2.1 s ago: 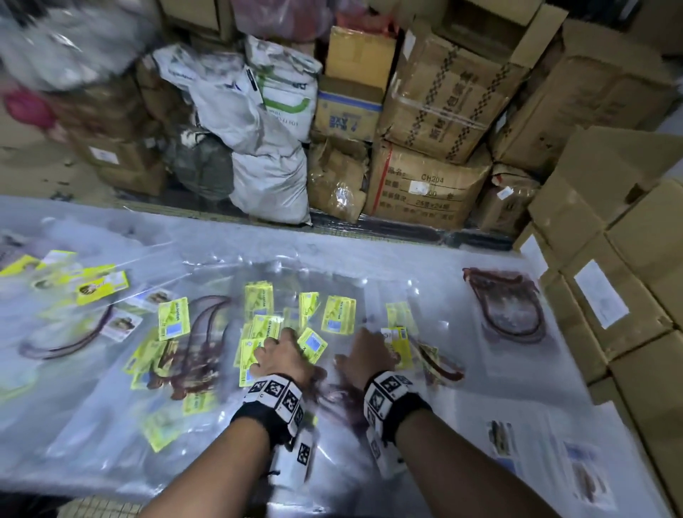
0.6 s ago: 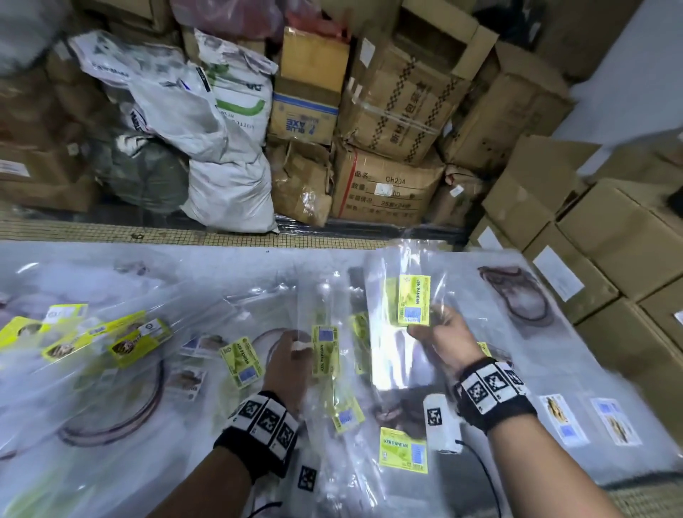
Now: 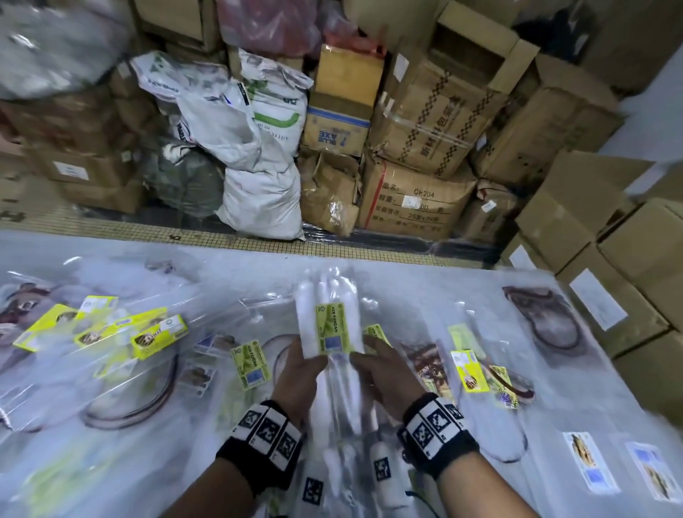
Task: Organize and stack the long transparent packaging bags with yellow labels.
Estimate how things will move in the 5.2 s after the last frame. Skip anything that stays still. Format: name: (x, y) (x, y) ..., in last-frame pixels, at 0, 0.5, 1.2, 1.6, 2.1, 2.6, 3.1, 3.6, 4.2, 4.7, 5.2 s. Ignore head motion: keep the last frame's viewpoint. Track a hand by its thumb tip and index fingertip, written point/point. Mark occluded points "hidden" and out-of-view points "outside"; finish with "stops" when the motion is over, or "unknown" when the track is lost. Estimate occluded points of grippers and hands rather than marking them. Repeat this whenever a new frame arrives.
stack of long clear bags with yellow labels: (335, 352) (401, 359) (388, 363) (385, 356) (370, 354) (371, 363) (419, 360) (412, 362) (398, 352) (385, 347) (421, 354)
long clear bag with yellow label: hidden (343, 403) (332, 375) (323, 350) (349, 345) hidden hidden hidden hidden hidden hidden
long clear bag with yellow label: hidden hidden hidden hidden hidden hidden (341, 359) (346, 356) (338, 325) (369, 337) hidden
left hand: (329, 361)/(327, 336) (332, 390)/(306, 356) (318, 338)/(309, 338) (311, 342)/(307, 329) (330, 332)/(318, 316) (361, 357)/(365, 329) (350, 375)/(316, 342) (345, 371)/(330, 348) (340, 333)/(320, 309) (359, 341)/(356, 325) (387, 347)/(387, 329)
right hand: (346, 358)/(349, 342) (401, 380)/(404, 345) (395, 378)/(395, 349) (387, 370)/(388, 346) (374, 354)/(362, 327) (368, 370)/(367, 336) (419, 352)/(420, 333) (414, 356)/(413, 336) (404, 351)/(401, 326) (399, 319)/(389, 317) (428, 357)/(422, 323)

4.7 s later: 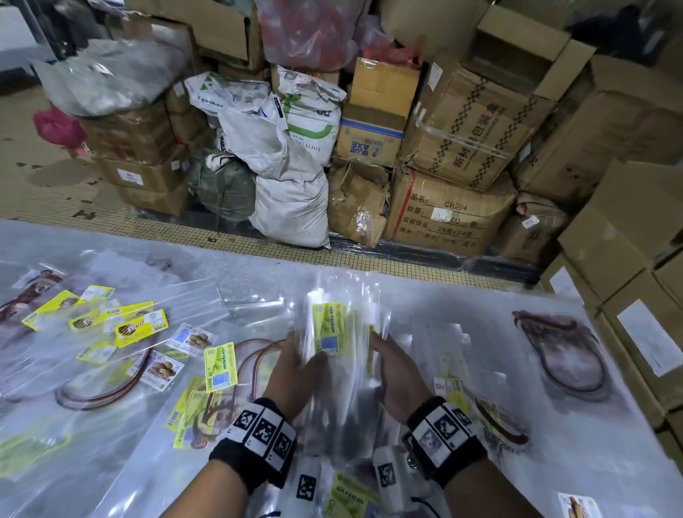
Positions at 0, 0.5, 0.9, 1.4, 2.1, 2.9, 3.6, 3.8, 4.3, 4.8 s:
stack of long clear bags with yellow labels: (347, 363) (391, 376) (436, 390) (429, 402) (428, 403) (434, 408) (369, 372) (358, 372) (355, 374) (357, 368)
long clear bag with yellow label: (349, 367) (349, 367) (349, 367) (368, 394) (350, 380) (368, 396) (348, 358) (347, 361) (349, 369) (341, 357)
long clear bag with yellow label: hidden (320, 346) (320, 346) (320, 346) (320, 346) (320, 346) (320, 346) (320, 346) (320, 346) (306, 349)
left hand: (320, 353)/(318, 336) (350, 363)/(353, 344) (371, 393)/(332, 347) (337, 388)/(345, 350) (320, 372)/(326, 342) (343, 376)/(348, 380) (346, 365)/(341, 356) (344, 370)/(329, 340) (339, 364)/(329, 349) (341, 364)/(330, 357)
right hand: (364, 334)/(357, 332) (396, 380)/(398, 342) (441, 396)/(443, 367) (437, 403)/(439, 375) (437, 408)/(439, 378) (440, 414)/(441, 386) (380, 364)/(382, 335) (382, 336)/(385, 329) (375, 343)/(382, 329) (385, 350)/(383, 337)

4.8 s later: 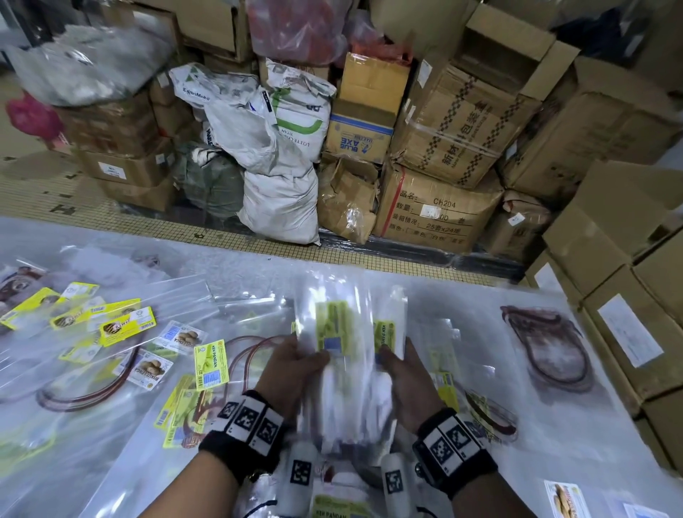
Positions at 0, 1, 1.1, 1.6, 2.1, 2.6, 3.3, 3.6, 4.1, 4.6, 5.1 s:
stack of long clear bags with yellow labels: (350, 363) (375, 391) (373, 391) (361, 396) (328, 364) (240, 379) (275, 413) (269, 413) (240, 412) (380, 510) outside
long clear bag with yellow label: (301, 345) (280, 350) (282, 351) (279, 367) (237, 340) hidden hidden hidden hidden hidden hidden
long clear bag with yellow label: hidden hidden hidden hidden hidden hidden (197, 384) (166, 370) hidden hidden hidden
long clear bag with yellow label: (344, 507) (344, 507) (344, 507) (344, 507) (344, 507) (344, 507) (344, 507) (344, 507) (344, 507) (298, 517) (346, 478)
left hand: (334, 360)/(322, 353) (306, 381)/(284, 348) (310, 378)/(285, 355) (272, 374)/(262, 335) (258, 347)/(254, 338) (232, 370)/(231, 366) (175, 394)/(179, 355) (160, 369)/(161, 353) (214, 424)/(224, 357) (318, 491)/(340, 458) (335, 504)/(341, 471)
right hand: (377, 345)/(376, 332) (382, 390)/(383, 354) (380, 391)/(382, 355) (366, 394)/(373, 366) (325, 361)/(332, 329) (237, 368)/(258, 342) (282, 407)/(299, 373) (274, 408)/(296, 375) (251, 394)/(276, 373) outside/(415, 481) outside

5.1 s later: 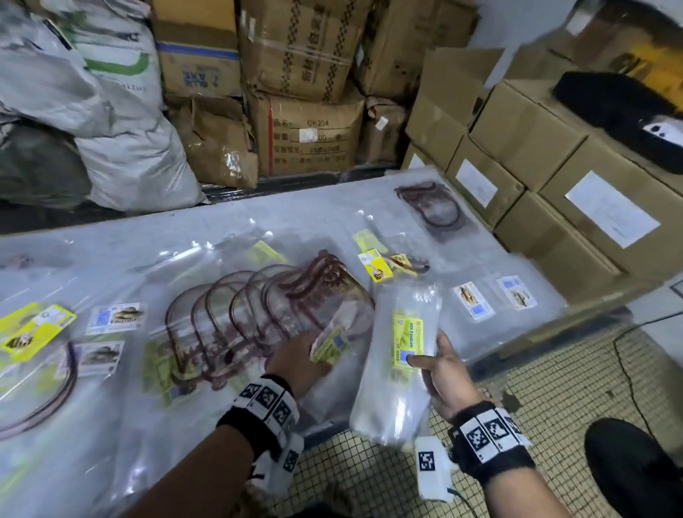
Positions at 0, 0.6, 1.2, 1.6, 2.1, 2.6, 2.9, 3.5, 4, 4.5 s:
stack of long clear bags with yellow labels: (398, 361) (294, 336) (147, 384) (18, 408) outside outside outside outside outside (29, 368)
long clear bag with yellow label: (331, 347) (276, 347) hidden hidden hidden hidden hidden hidden hidden hidden
left hand: (331, 365)/(325, 344) (295, 354)/(260, 320) (130, 386)/(118, 374) outside outside outside outside outside outside (13, 359)/(41, 325)
right hand: (406, 367)/(413, 329) (303, 320)/(293, 312) (162, 364)/(153, 338) (49, 380)/(30, 359) outside outside outside outside outside (72, 359)/(56, 329)

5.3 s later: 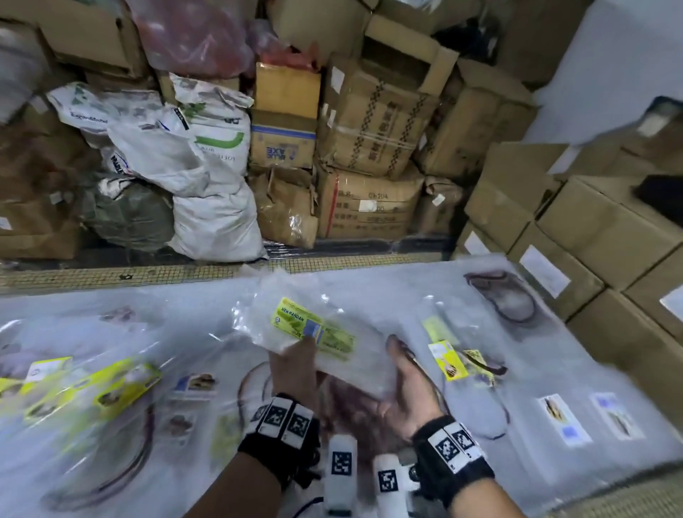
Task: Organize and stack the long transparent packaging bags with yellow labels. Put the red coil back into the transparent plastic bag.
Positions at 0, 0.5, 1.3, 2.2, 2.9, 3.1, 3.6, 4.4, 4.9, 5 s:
stack of long clear bags with yellow labels: (315, 333) (380, 328) (413, 295) (408, 283) (410, 279) stops
stack of clear bags with red coil pattern: (354, 411) (354, 411) (354, 411) (354, 411) (354, 411) (412, 376) (378, 407) (336, 425) (331, 414) (327, 405)
left hand: (316, 336)/(306, 327) (401, 326)/(396, 332) (381, 298)/(373, 284) (390, 277)/(370, 251) (379, 312)/(362, 294) (376, 398)/(341, 344) (341, 404)/(312, 376) (296, 423)/(269, 398) (302, 394)/(298, 392) (297, 389)/(293, 385)
right hand: (378, 344)/(358, 351) (433, 346)/(425, 335) (457, 287)/(457, 281) (444, 275)/(449, 251) (425, 293)/(422, 283) (398, 363)/(393, 344) (367, 407)/(369, 372) (360, 410)/(373, 376) (364, 391)/(378, 377) (366, 376)/(377, 371)

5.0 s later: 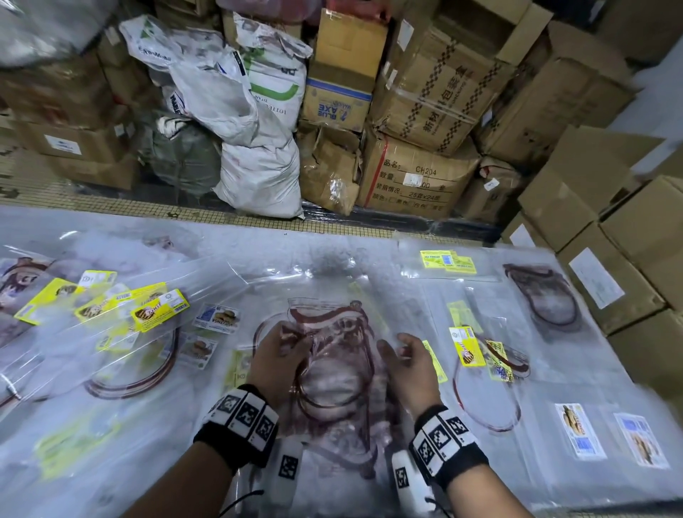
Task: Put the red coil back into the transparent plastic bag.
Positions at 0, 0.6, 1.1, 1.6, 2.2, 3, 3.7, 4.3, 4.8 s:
stack of clear bags with red coil pattern: (333, 358) (356, 347) (376, 368) (340, 366) (328, 351) (330, 341) (319, 326) (325, 334) (328, 334)
left hand: (309, 341)/(306, 336) (304, 331)/(302, 341) (286, 361)/(263, 331) (292, 342)/(291, 350) (300, 348)/(296, 334) (305, 367)/(305, 332) (297, 358)/(288, 309) (287, 371)/(289, 337) (298, 367)/(296, 328)
right hand: (379, 343)/(390, 341) (388, 355)/(388, 350) (407, 370)/(403, 363) (369, 362)/(371, 361) (352, 365)/(357, 349) (359, 358)/(365, 360) (365, 338)/(365, 336) (352, 350)/(350, 330) (356, 366)/(354, 335)

